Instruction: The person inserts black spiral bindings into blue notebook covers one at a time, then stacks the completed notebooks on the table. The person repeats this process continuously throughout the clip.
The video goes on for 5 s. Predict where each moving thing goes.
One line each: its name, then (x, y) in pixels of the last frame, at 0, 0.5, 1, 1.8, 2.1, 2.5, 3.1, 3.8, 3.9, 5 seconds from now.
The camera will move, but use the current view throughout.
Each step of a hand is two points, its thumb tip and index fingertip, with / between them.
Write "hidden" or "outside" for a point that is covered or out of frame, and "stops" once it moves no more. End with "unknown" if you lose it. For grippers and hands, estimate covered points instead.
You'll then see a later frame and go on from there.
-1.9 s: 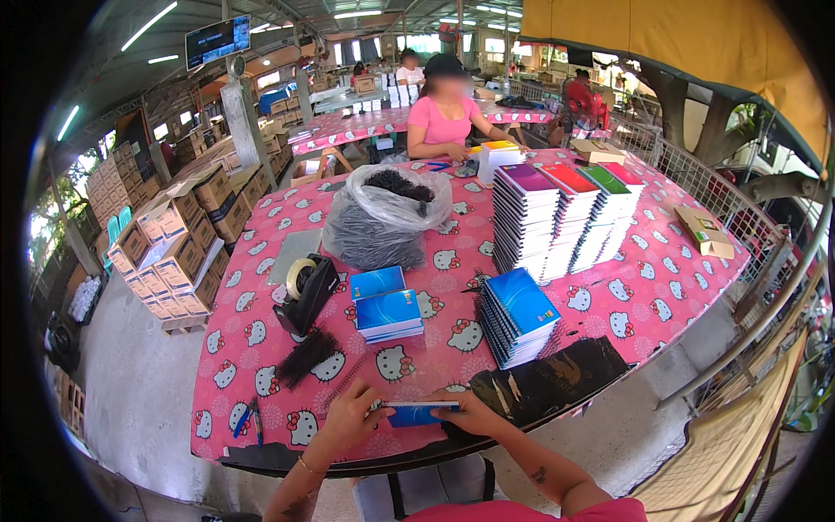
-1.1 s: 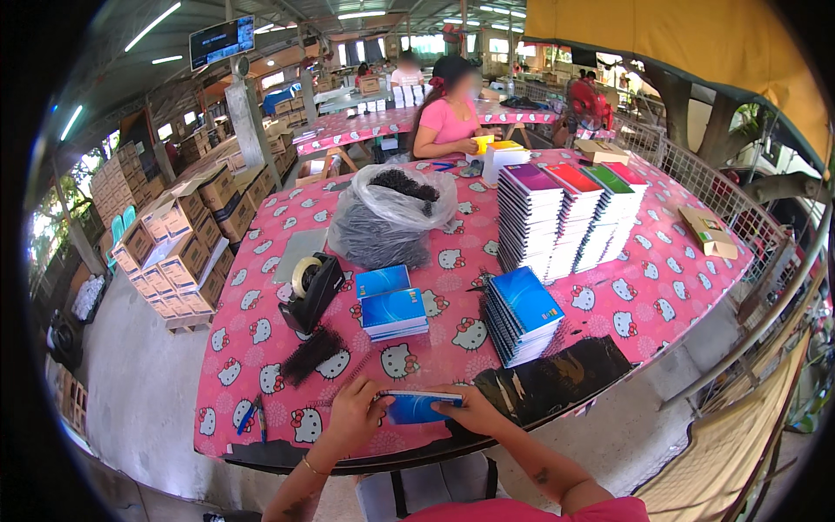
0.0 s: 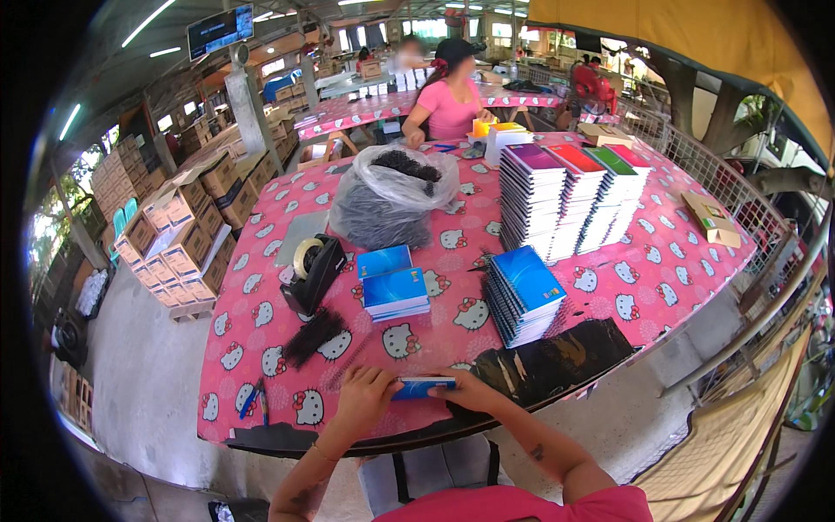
small blue notebook: (417, 388) (406, 393) (406, 392) (418, 395) (421, 395) (423, 390) (424, 393) (421, 395) (421, 395) (432, 400)
left hand: (399, 388)/(393, 378) (394, 392)/(392, 380) (394, 392)/(393, 381) (424, 404)/(398, 371) (411, 394)/(403, 377) (409, 393)/(403, 386) (409, 383)/(404, 371) (400, 383)/(398, 379) (404, 385)/(401, 379) (420, 418)/(424, 405)
right hand: (429, 392)/(421, 374) (404, 390)/(405, 377) (409, 391)/(406, 378) (423, 399)/(417, 386) (429, 400)/(421, 386) (428, 397)/(419, 381) (431, 393)/(423, 380) (432, 391)/(424, 385) (431, 390)/(424, 385) (458, 362)/(441, 384)

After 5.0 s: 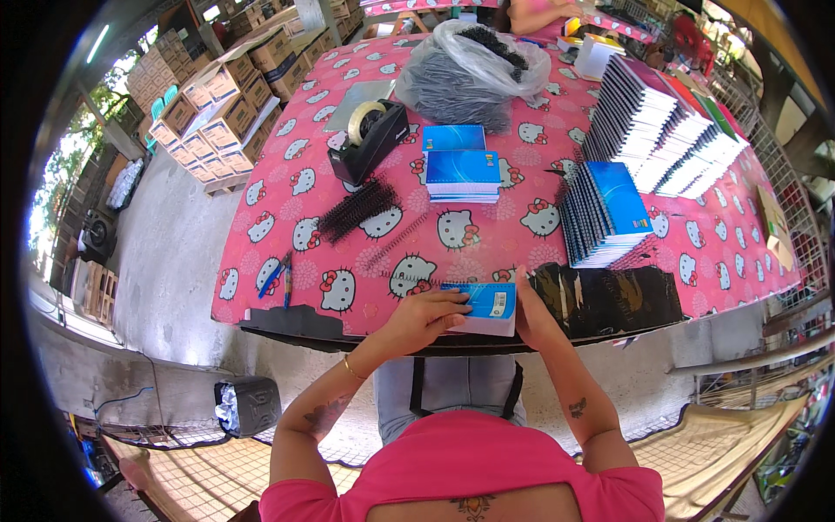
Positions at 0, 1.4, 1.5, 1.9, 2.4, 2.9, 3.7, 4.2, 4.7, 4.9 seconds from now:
small blue notebook: (478, 305) (480, 305) (481, 304) (481, 305) (479, 295) (479, 296) (471, 286) (467, 279) (455, 288) (482, 295)
black spiral binding coil: (417, 279) (436, 259) (437, 258) (437, 258) hidden hidden (457, 263) (469, 267) (459, 279) (467, 282)
left hand: (461, 323)/(468, 309) (470, 295)/(468, 283) (473, 299)/(470, 284) (474, 304)/(469, 291) (459, 288)/(460, 272) (466, 288)/(464, 273) (483, 323)/(461, 271) (492, 330)/(477, 276) (498, 339)/(486, 291) (486, 298)/(488, 275)
right hand: (517, 268)/(490, 288) (494, 305)/(485, 287) (494, 305)/(485, 287) (493, 306)/(486, 288) (490, 300)/(482, 281) (485, 301)/(479, 285) (482, 295)/(478, 280) (481, 294)/(475, 276) (479, 304)/(470, 282) (475, 305)/(472, 287)

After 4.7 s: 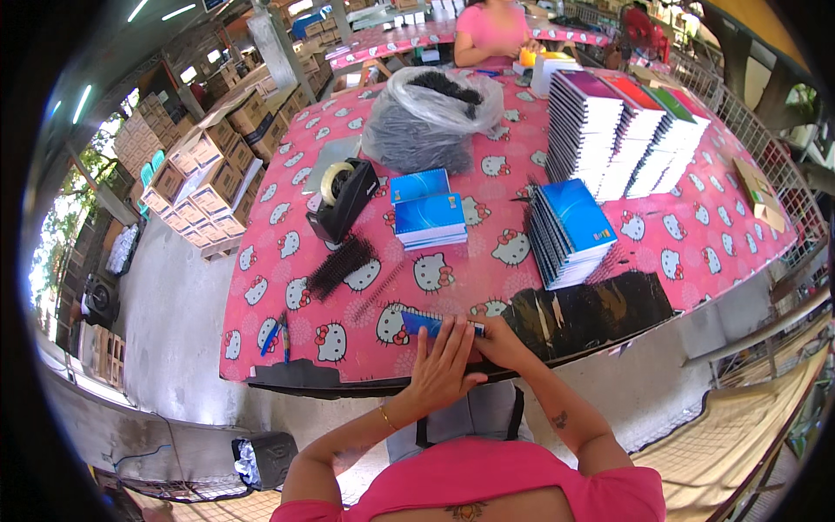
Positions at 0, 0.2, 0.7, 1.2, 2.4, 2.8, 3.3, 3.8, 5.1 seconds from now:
small blue notebook: (441, 326) (465, 329) (466, 332) (468, 333) (581, 206) stops
small blue notebook: (429, 214) (429, 214) (429, 214) (429, 214) (436, 211) (433, 211) (476, 302) (470, 304) (453, 327)
black spiral binding coil: (440, 317) (448, 319) (469, 324) (471, 324) (557, 215) stops
black spiral binding coil: (377, 291) (377, 291) (377, 291) (377, 291) hidden hidden hidden (411, 295) (422, 309)
left hand: (486, 368)/(468, 325) (468, 332)/(467, 310) (470, 332)/(472, 316) (467, 332)/(465, 315) (449, 236)/(452, 218) (427, 238)/(434, 219) (411, 279)/(399, 261) (421, 298)/(421, 288) (425, 314)/(425, 308)
right hand: (467, 338)/(455, 319) (461, 339)/(456, 323) (487, 330)/(481, 317) (483, 326)/(484, 319) (559, 246)/(569, 214) (534, 281)/(540, 244) (488, 311)/(491, 295) (482, 305)/(477, 291) (465, 327)/(457, 309)

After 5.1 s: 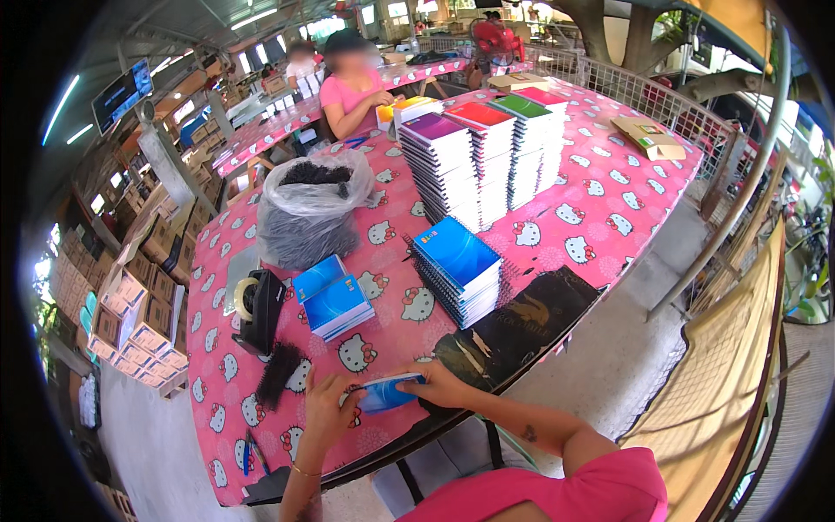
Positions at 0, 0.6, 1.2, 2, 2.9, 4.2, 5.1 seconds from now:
small blue notebook: (389, 393) (391, 393) (389, 391) (380, 388) (387, 382) (401, 351) (455, 245)
black spiral binding coil: (352, 389) (364, 388) (365, 384) (366, 378) (379, 377) (403, 346) (435, 260)
left hand: (360, 391)/(357, 386) (369, 397)/(362, 388) (400, 425)/(372, 393) (416, 417)/(384, 380) (424, 395)/(392, 360) (388, 361)/(391, 342) (338, 319)/(338, 303)
right hand: (400, 388)/(387, 376) (402, 389)/(389, 379) (395, 387)/(383, 372) (394, 388)/(379, 356) (404, 383)/(394, 375) (431, 342)/(437, 323) (552, 270)/(552, 247)

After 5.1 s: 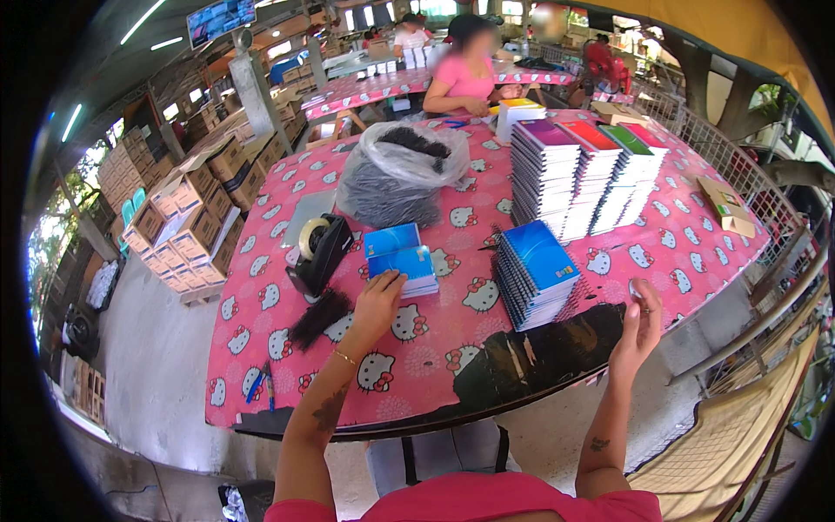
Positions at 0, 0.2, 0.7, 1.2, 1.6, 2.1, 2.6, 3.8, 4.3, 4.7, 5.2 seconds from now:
small blue notebook: (401, 265) (406, 263) (445, 351) (444, 347) (445, 346) (445, 352) (444, 360) stops
black spiral binding coil: hidden hidden hidden (350, 329) (391, 343) (395, 339) (410, 345) (410, 355) (393, 347) (395, 343) (430, 361)
left hand: (403, 288)/(408, 273) (399, 299)/(406, 283) (334, 314)/(328, 307) (360, 329)/(354, 320) (396, 349)/(395, 339) (397, 341)/(395, 335) (412, 354)/(409, 343) (420, 367)/(416, 352) (435, 370)/(410, 327) (448, 388)/(426, 347) (435, 376)/(425, 351)
right hand: (622, 305)/(628, 284) (524, 336)/(528, 314) (457, 353)/(458, 335) (457, 353)/(448, 337) (458, 352)/(447, 336) (458, 357)/(448, 341) (456, 363)/(446, 349) (453, 369)/(440, 351) (444, 363)/(434, 346) (445, 365)/(437, 351) (442, 371)/(434, 358)

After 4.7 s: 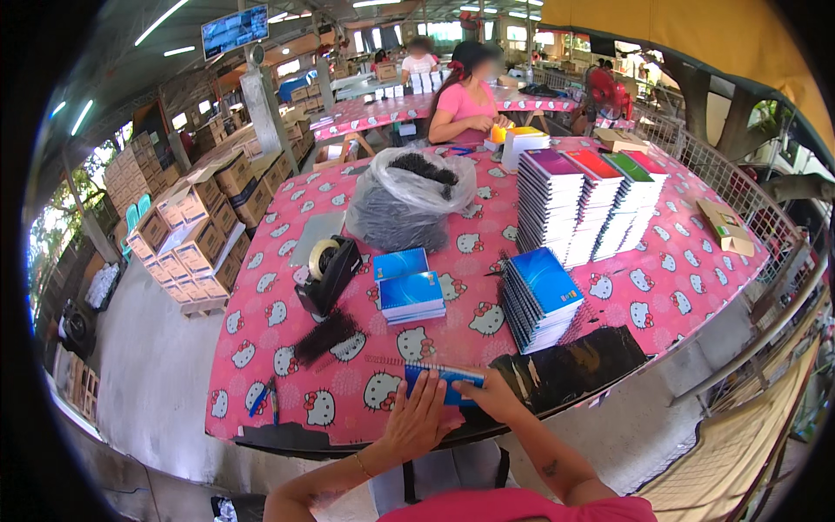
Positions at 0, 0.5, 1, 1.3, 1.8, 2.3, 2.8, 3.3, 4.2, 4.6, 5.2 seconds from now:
small blue notebook: (444, 385) (447, 384) (440, 386) (444, 390) (451, 389) (433, 383) (433, 383) (451, 384) (454, 393) (454, 397) (556, 265)
black spiral binding coil: (402, 363) (435, 381) (431, 379) (440, 386) (448, 385) (431, 374) (431, 377) (456, 376) (458, 380) (456, 382) (540, 253)
left hand: (453, 408)/(433, 367) (440, 396)/(431, 372) (461, 410)/(439, 366) (459, 400)/(446, 366) (456, 395)/(450, 373) (463, 409)/(453, 378) (455, 385)/(455, 372) (455, 385)/(451, 372) (452, 390)/(451, 380) (447, 390)/(452, 378) (550, 263)/(543, 253)
right hand: (451, 386)/(443, 372) (447, 391)/(440, 379) (443, 397)/(438, 381) (446, 401)/(441, 383) (447, 397)/(443, 387) (450, 389)/(442, 376) (447, 394)/(445, 385) (459, 387)/(458, 370) (469, 387)/(466, 380) (462, 379)/(465, 373) (561, 327)/(595, 282)

